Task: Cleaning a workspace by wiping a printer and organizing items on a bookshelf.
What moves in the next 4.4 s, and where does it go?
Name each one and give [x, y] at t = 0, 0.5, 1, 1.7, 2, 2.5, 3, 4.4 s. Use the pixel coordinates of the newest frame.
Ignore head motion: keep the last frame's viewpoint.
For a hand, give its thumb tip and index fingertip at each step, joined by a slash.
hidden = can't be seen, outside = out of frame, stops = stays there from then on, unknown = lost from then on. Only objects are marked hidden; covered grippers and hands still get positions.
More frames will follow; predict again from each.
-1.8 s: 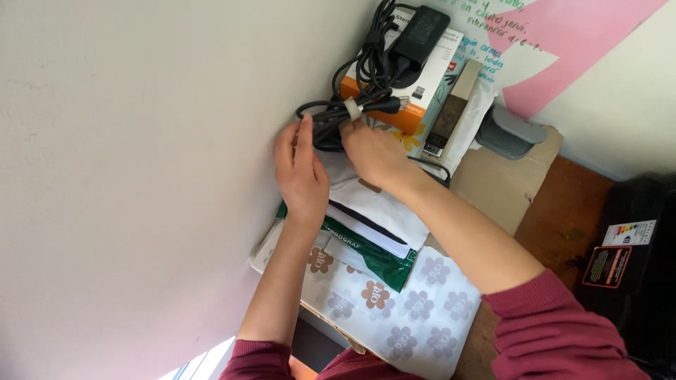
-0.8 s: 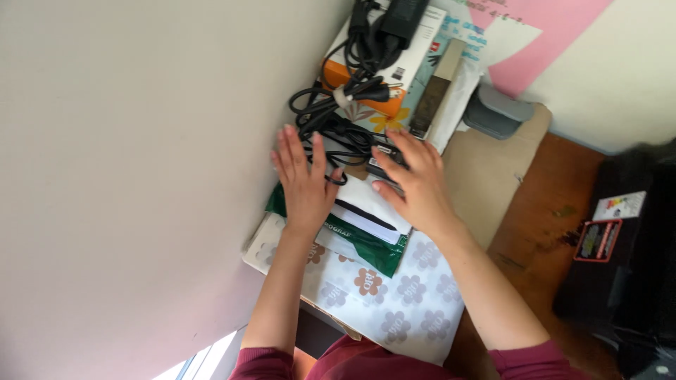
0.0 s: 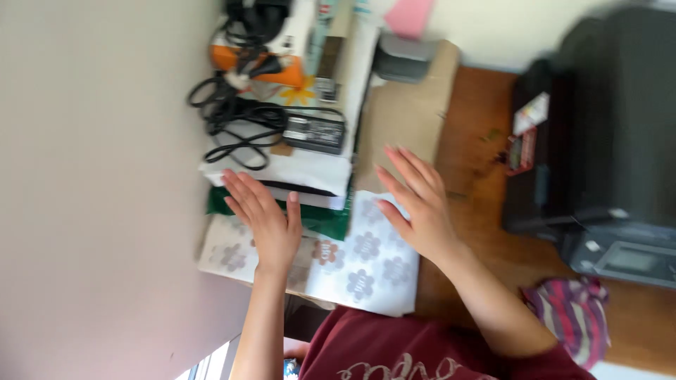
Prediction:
pink and purple striped cloth: [568, 317] [577, 288] [497, 123] [510, 231] outside outside outside outside
left hand: [297, 193]/[248, 171] [449, 207]/[441, 166] [439, 183]/[433, 157] [436, 185]/[436, 165] [474, 206]/[475, 189] [581, 272]/[589, 270] [584, 287]/[594, 278] outside
right hand: [378, 201]/[378, 170] [538, 315]/[544, 279] [458, 145]/[473, 118] [473, 264]/[476, 234] outside [664, 371]/[667, 353] outside outside

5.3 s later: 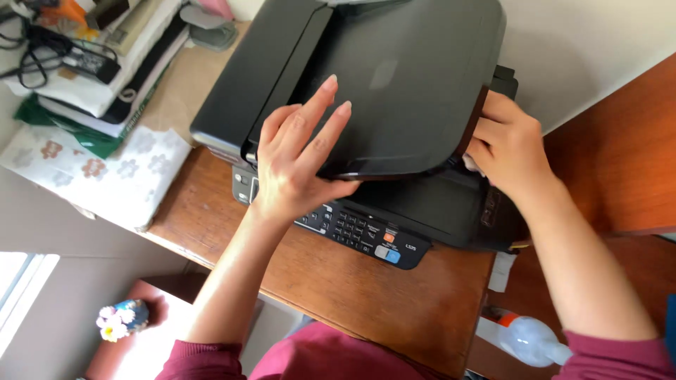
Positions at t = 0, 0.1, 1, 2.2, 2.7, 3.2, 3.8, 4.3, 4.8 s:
pink and purple striped cloth: [472, 161] [462, 164] [336, 208] [453, 221] [314, 202] [495, 268] [319, 197] [444, 207] [435, 220]
black Epson printer: [364, 121] [362, 121] [361, 124] [353, 114] [353, 113] [350, 107] [354, 112] [351, 111] [340, 107]
left hand: [355, 164]/[343, 103] [362, 171]/[337, 103] [311, 184]/[271, 99] [310, 176]/[270, 98] [313, 172]/[268, 98] [310, 170]/[266, 97] [308, 168]/[264, 93] [310, 168]/[263, 95] [295, 177]/[244, 98]
right hand: [451, 142]/[448, 121] [446, 131]/[437, 105] [345, 223]/[322, 192] [473, 274]/[422, 258] [290, 220]/[294, 198] [497, 264]/[535, 235] [309, 199]/[319, 185] [426, 260]/[418, 223] [347, 129]/[350, 127]

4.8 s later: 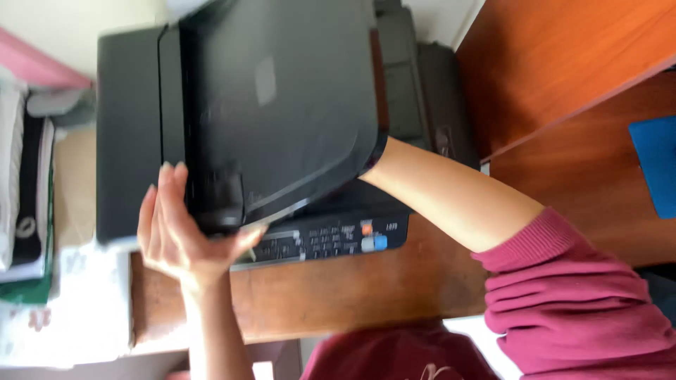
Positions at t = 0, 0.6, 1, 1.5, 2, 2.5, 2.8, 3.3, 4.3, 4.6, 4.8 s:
pink and purple striped cloth: [407, 179] [406, 200] [431, 168] [455, 138] [465, 32] [472, 163] [282, 136] [247, 202] [276, 223] [236, 225] [344, 199]
black Epson printer: [264, 121] [277, 136] [285, 131] [284, 140] stops
left hand: [260, 220]/[163, 177] [276, 225]/[211, 181] [208, 226]/[195, 188] [402, 245]/[400, 207] [452, 241]/[463, 209] [306, 292]/[300, 278] [172, 267]/[136, 250] [192, 258]/[108, 230] [191, 241]/[131, 215] [134, 246]/[136, 209] [168, 231]/[158, 205]
right hand: [282, 141]/[283, 136] [390, 242]/[382, 220] [303, 235]/[280, 221] [446, 175]/[438, 134] [418, 65]/[423, 38] [495, 155]/[491, 147] [272, 165]/[256, 123] [256, 236]/[229, 227] [302, 252]/[271, 258] [241, 265]/[216, 259] [338, 236]/[324, 237]

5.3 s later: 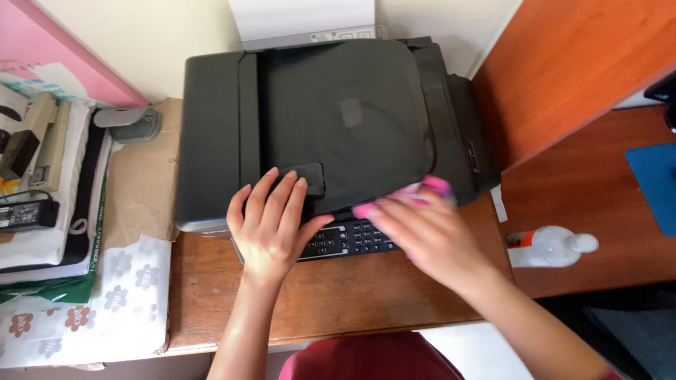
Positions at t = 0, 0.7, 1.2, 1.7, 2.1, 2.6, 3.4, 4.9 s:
pink and purple striped cloth: [412, 197] [515, 170] [363, 105] [199, 74] [154, 204] [215, 101] [189, 192] [450, 93]
black Epson printer: [325, 142] [325, 142] [325, 142] [325, 142] [325, 142] [325, 142] [325, 142] [301, 156]
left hand: [331, 210]/[301, 180] [331, 212]/[296, 182] [396, 226]/[393, 193] [165, 226]/[163, 192] [148, 219]/[165, 194] [163, 210]/[181, 191] [165, 210]/[193, 191] [190, 244]/[206, 228]
right hand: [390, 222]/[373, 207] [508, 179]/[501, 173] [358, 134]/[327, 100] [190, 61]/[182, 58] [158, 243]/[167, 238] [224, 129]/[231, 113] [192, 224]/[200, 226] [448, 80]/[448, 80]

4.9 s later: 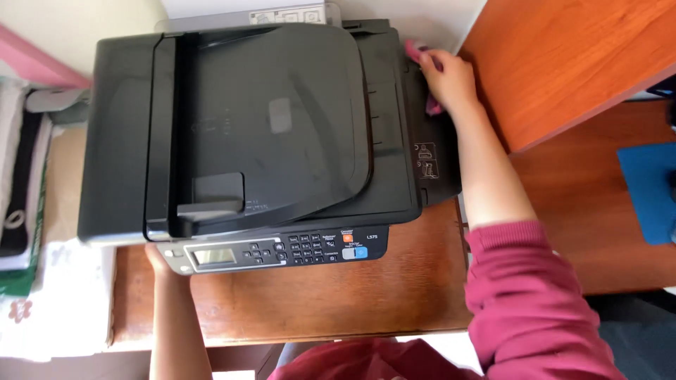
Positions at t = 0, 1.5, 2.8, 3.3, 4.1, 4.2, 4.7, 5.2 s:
pink and purple striped cloth: [425, 72] [479, 68] [278, 48] [442, 90] [327, 59] [301, 57] [347, 68] [437, 72]
black Epson printer: [259, 139] [332, 167] stops
white printer paper sheets: [243, 7] [243, 7] [243, 7] [328, 30] [310, 91] [314, 92] [305, 87] [302, 83]
left hand: [150, 227]/[168, 209] [283, 117]/[269, 79] outside [277, 29]/[252, 11] [269, 45]/[268, 53] [269, 41]/[270, 52] [261, 44]/[268, 56] [256, 50]/[263, 61]
right hand: [421, 58]/[424, 57] [487, 56]/[470, 46] [257, 36]/[249, 53] [460, 99]/[452, 92] [340, 73]/[323, 65] [315, 67]/[293, 71] [345, 66]/[317, 59] [445, 91]/[432, 58]

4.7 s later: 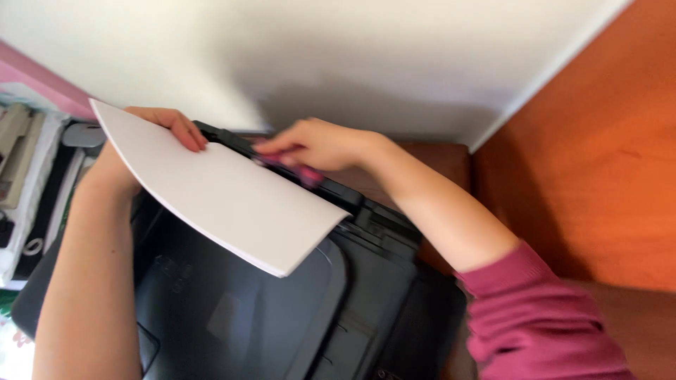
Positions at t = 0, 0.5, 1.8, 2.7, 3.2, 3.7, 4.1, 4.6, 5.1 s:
pink and purple striped cloth: [289, 163] [395, 184] [411, 172] [443, 288] [430, 341] [421, 306] [410, 280] [399, 294] [291, 367]
black Epson printer: [238, 296] [238, 296] [238, 296] [198, 276] [241, 240] [221, 220] [209, 211] [204, 218] [234, 231]
white printer paper sheets: [222, 195] [222, 186] [247, 134] [81, 162] [81, 162] [81, 162] [81, 162] [81, 162] hidden
left hand: [182, 137]/[190, 150] [184, 137]/[192, 149] [188, 125]/[194, 114] [145, 130]/[130, 99] [90, 280]/[124, 251] [93, 280]/[111, 250] [111, 286]/[117, 255] [115, 274]/[130, 252] [286, 286]/[246, 267]
right hand: [285, 162]/[255, 150] [403, 206]/[387, 170] [410, 200]/[398, 171] [423, 324]/[425, 288] [367, 370]/[395, 340] [389, 309]/[405, 299] [400, 268]/[420, 252] [388, 293]/[416, 281] outside/[280, 362]

